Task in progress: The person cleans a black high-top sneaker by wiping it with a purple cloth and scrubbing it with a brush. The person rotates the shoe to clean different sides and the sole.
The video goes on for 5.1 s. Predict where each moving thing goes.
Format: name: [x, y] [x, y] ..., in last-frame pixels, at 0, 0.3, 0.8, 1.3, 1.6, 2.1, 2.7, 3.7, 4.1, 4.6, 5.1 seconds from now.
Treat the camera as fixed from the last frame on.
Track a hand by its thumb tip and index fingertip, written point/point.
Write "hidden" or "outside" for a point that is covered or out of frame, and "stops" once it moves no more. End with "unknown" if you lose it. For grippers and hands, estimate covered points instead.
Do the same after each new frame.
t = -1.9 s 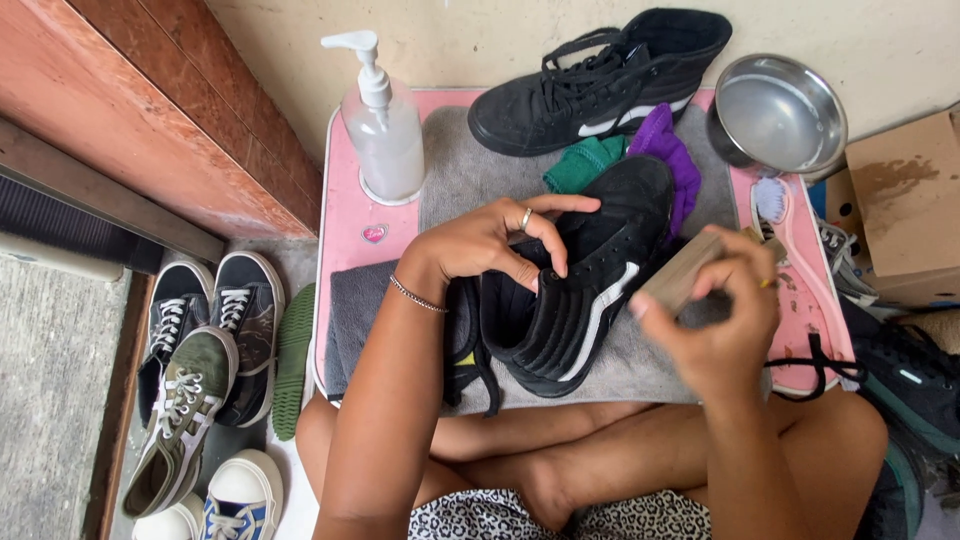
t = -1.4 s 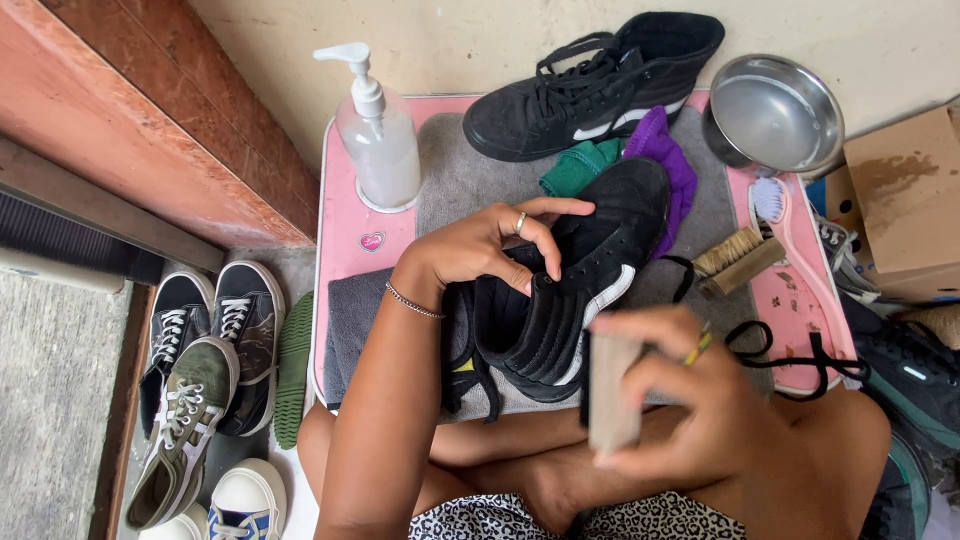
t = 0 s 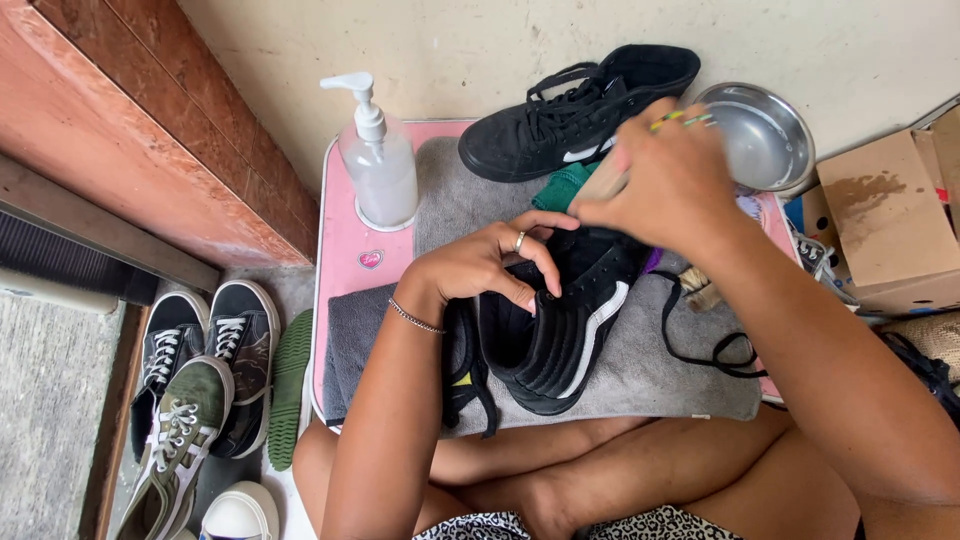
unlaced black high-top sneaker: [570, 307] [569, 310] [570, 303] [573, 299] [576, 299] [579, 300] [579, 284] [567, 281] [569, 286] [570, 288] [550, 300]
wooden brush with black bristles: [603, 183] [602, 189] [634, 173] [677, 181] [671, 237] [676, 261] [598, 352] [546, 381] [573, 403] [638, 294] [591, 277]
left hand: [542, 314]/[557, 291] [546, 316]/[563, 287] [545, 315]/[561, 288] [538, 312]/[554, 294] [538, 311]/[554, 293] [541, 312]/[556, 294] [548, 300]/[556, 286] [536, 281]/[542, 275] stops
right hand: [576, 215]/[627, 177] [579, 231]/[623, 188] [608, 221]/[648, 180] [653, 238]/[689, 212] [670, 290]/[699, 257] [650, 301]/[696, 285] [581, 372]/[641, 355] [527, 429]/[597, 402] [558, 439]/[623, 412] [609, 328]/[660, 323] [564, 301]/[618, 297]

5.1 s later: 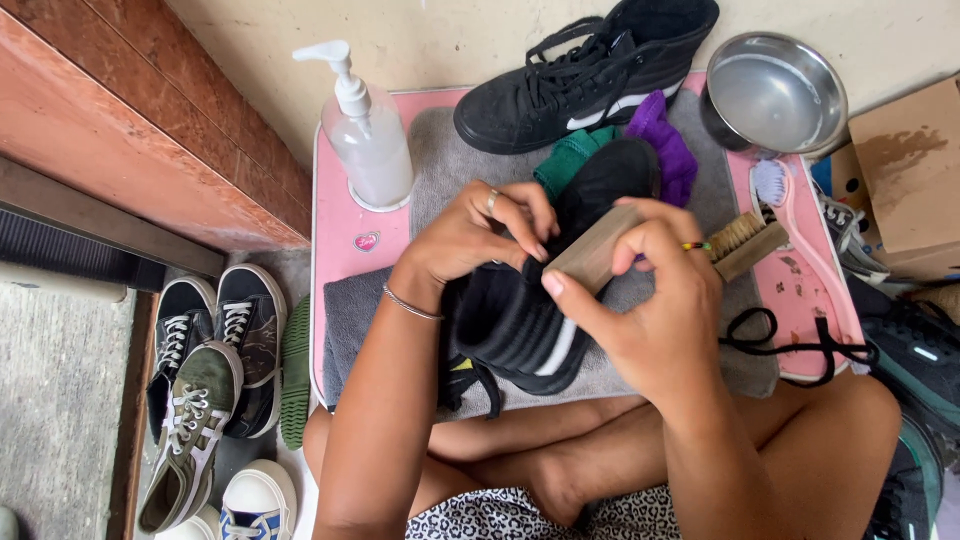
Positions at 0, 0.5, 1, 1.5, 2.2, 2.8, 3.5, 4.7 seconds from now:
unlaced black high-top sneaker: [547, 278] [562, 261] [565, 267] [569, 268] [561, 260] [565, 268] [558, 263] [546, 269]
wooden brush with black bristles: [591, 252] [561, 327] [650, 296] [687, 235] [531, 371] [572, 385] [655, 275] [655, 275]
purple cloth: [665, 147] [665, 147] [665, 147] [665, 147] [665, 147] [665, 147] [665, 147] [540, 326]
left hand: [534, 258]/[536, 250] [534, 255]/[543, 249] [537, 265]/[543, 250] [529, 261]/[539, 253] [530, 257]/[539, 249] [530, 260]/[539, 251] [509, 260]/[521, 248] [538, 250]/[538, 244]
right hand: [560, 280]/[618, 275] [520, 362]/[593, 351] [607, 343]/[675, 334] [646, 272]/[701, 265] [498, 419]/[569, 383] [536, 433]/[605, 405] [678, 218]/[714, 188] [555, 328]/[559, 290]

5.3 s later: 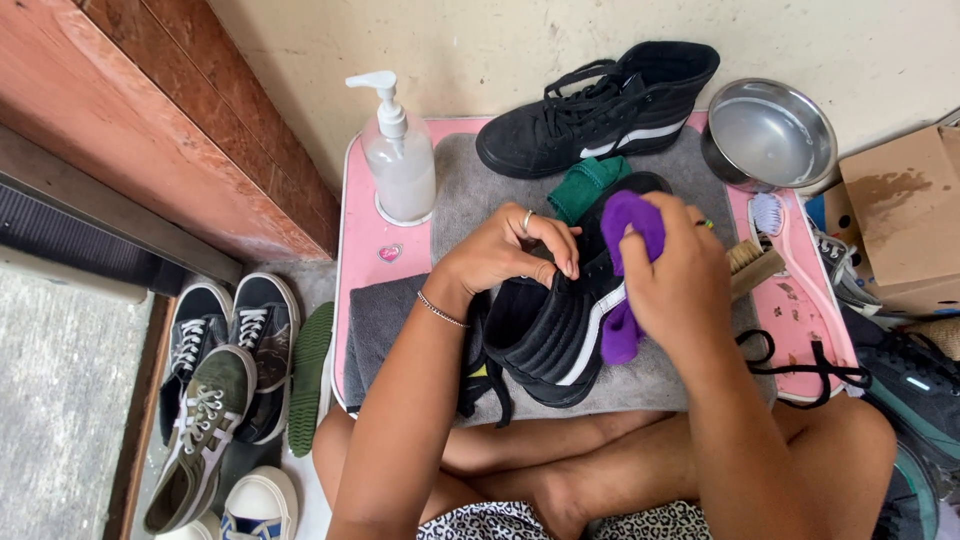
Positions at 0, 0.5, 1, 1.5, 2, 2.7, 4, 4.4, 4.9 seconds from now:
purple cloth: [630, 255] [672, 285] [589, 289] [634, 344] [635, 379] [617, 297] [599, 319] [661, 277] [606, 371]
right hand: [629, 235]/[643, 202] [674, 278]/[684, 239] [578, 307]/[583, 258] [623, 362]/[612, 319] [648, 372]/[630, 330] [618, 319]/[622, 276] [591, 338]/[583, 298] [668, 242]/[672, 208] [620, 352]/[609, 317]

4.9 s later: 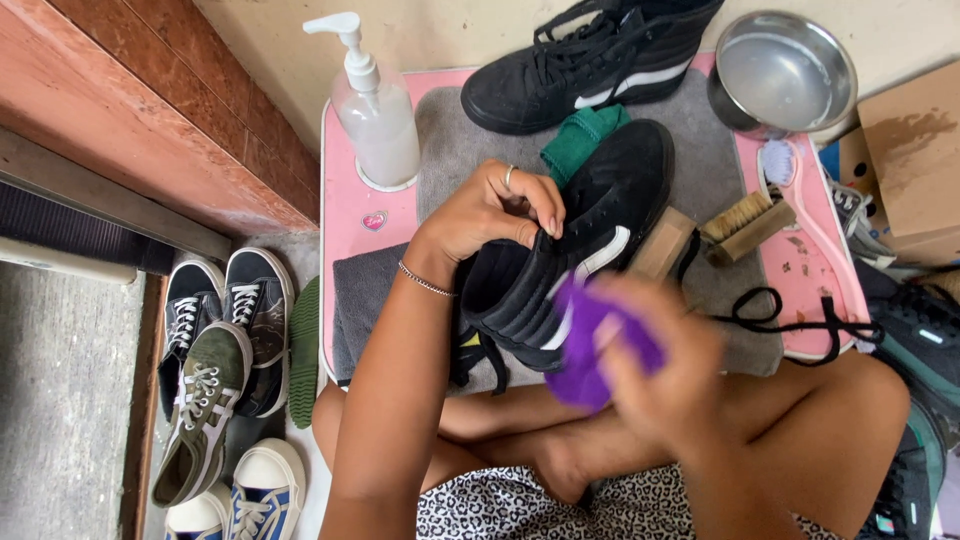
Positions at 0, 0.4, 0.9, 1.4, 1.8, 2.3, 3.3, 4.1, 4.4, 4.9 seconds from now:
unlaced black high-top sneaker: [573, 245] [568, 242] [575, 235] [576, 248] [569, 242] [544, 241] [544, 245] [579, 250] [594, 254] [644, 256]
purple cloth: [597, 342] [537, 344] [526, 315] [595, 366] [536, 372] [631, 246] [637, 91] stops
left hand: [550, 251]/[551, 230] [544, 243]/[545, 224] [549, 249]/[551, 230] [548, 249]/[551, 229] [533, 238]/[536, 226] [473, 231]/[496, 219] [482, 232]/[503, 219] [524, 250]/[526, 210] [535, 230]/[540, 210] [514, 156]/[552, 121]
right hand: [613, 320]/[601, 283] [535, 362]/[517, 318] [515, 337]/[508, 295] [591, 357]/[579, 332] [527, 385]/[524, 359] [637, 205]/[646, 182] [634, 190]/[639, 135] [528, 350]/[561, 278] [559, 372]/[617, 347] [695, 372]/[709, 289]

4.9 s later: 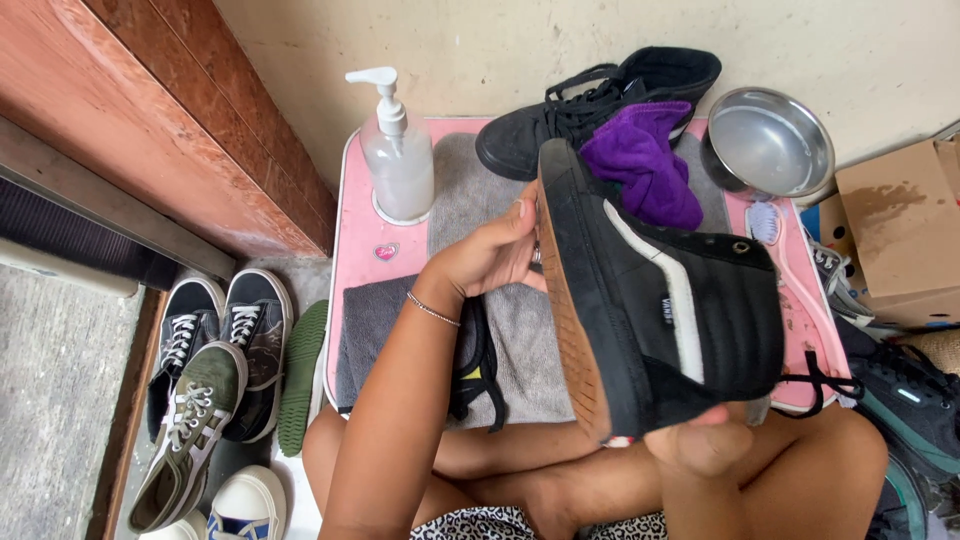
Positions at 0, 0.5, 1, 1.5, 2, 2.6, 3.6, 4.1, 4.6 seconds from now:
unlaced black high-top sneaker: [645, 300] [535, 256] [544, 264] [536, 285] [558, 287] [582, 277] [557, 257] [631, 241] [563, 206]
left hand: [530, 201]/[563, 171] [472, 162]/[473, 132] [439, 168]/[523, 159] [466, 167]/[577, 145] [485, 183]/[566, 188] [543, 208]/[541, 127] [542, 210]/[551, 150] [539, 192]/[563, 149] [531, 203]/[549, 183]
right hand: [691, 413]/[703, 335] [631, 360]/[599, 337] [566, 393]/[538, 391] [695, 336]/[696, 316] [628, 333]/[682, 286] [585, 365]/[641, 279] [576, 386]/[606, 288] [699, 339]/[709, 261] [632, 335]/[676, 281]

